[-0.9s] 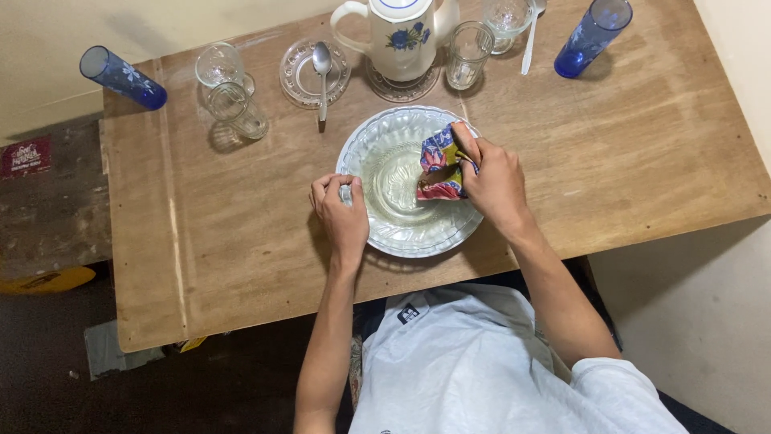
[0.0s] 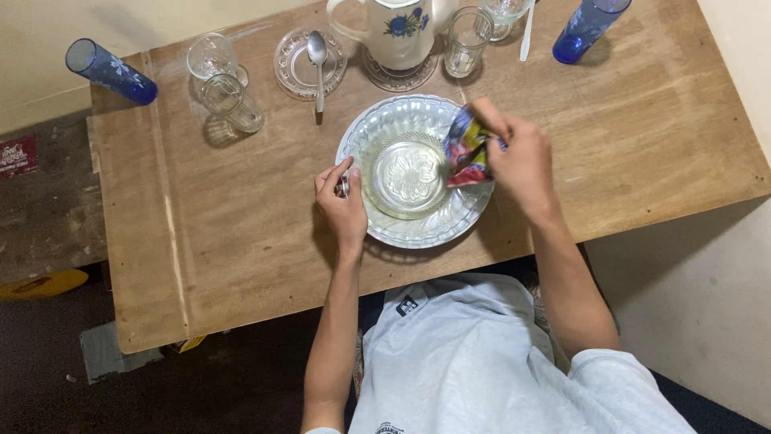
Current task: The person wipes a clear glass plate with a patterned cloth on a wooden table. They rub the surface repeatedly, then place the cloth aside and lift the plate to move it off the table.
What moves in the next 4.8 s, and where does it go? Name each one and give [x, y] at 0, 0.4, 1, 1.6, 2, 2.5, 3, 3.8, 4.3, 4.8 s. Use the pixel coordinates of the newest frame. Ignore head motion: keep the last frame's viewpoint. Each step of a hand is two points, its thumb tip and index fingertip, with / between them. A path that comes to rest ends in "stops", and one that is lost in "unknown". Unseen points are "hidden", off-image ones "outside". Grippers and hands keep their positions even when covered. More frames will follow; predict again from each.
colorful patterned cloth: [470, 147] [543, 138] [561, 134] stops
stack of clear glass and pale blue plates: [413, 171] [417, 169] [419, 168] [420, 169] [420, 169] [415, 168] [397, 151] [295, 158] [243, 165] [149, 168]
left hand: [357, 172]/[351, 158] [361, 171]/[353, 155] [362, 171]/[335, 147] [378, 182]/[344, 153] [381, 182]/[342, 157] [376, 183]/[339, 165] [357, 173]/[318, 158] [262, 194]/[225, 195] [214, 196]/[181, 197] [125, 198]/[95, 203]
right hand: [495, 146]/[492, 136] [559, 143]/[578, 128] [470, 144]/[485, 115] [472, 153]/[486, 116] [471, 156]/[484, 117] [465, 160]/[476, 122] [447, 143]/[457, 104] [334, 132]/[336, 93] [279, 141]/[284, 101] [177, 146]/[183, 107]

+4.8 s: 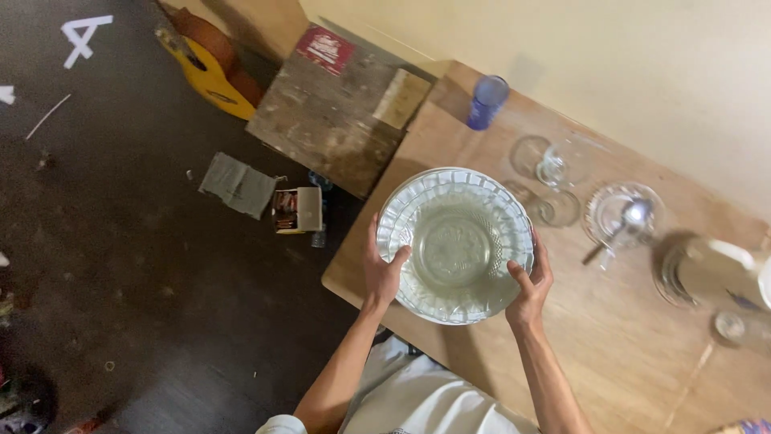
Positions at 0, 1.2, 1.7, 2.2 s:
stack of clear glass and pale blue plates: [454, 246] [356, 97] [349, 87] [348, 79]
left hand: [413, 248]/[380, 215] [331, 104]/[305, 97] [324, 94]/[303, 90] [324, 90]/[302, 86]
right hand: [502, 267]/[529, 230] [392, 87]/[398, 67] [380, 72]/[386, 57] [376, 60]/[383, 44]

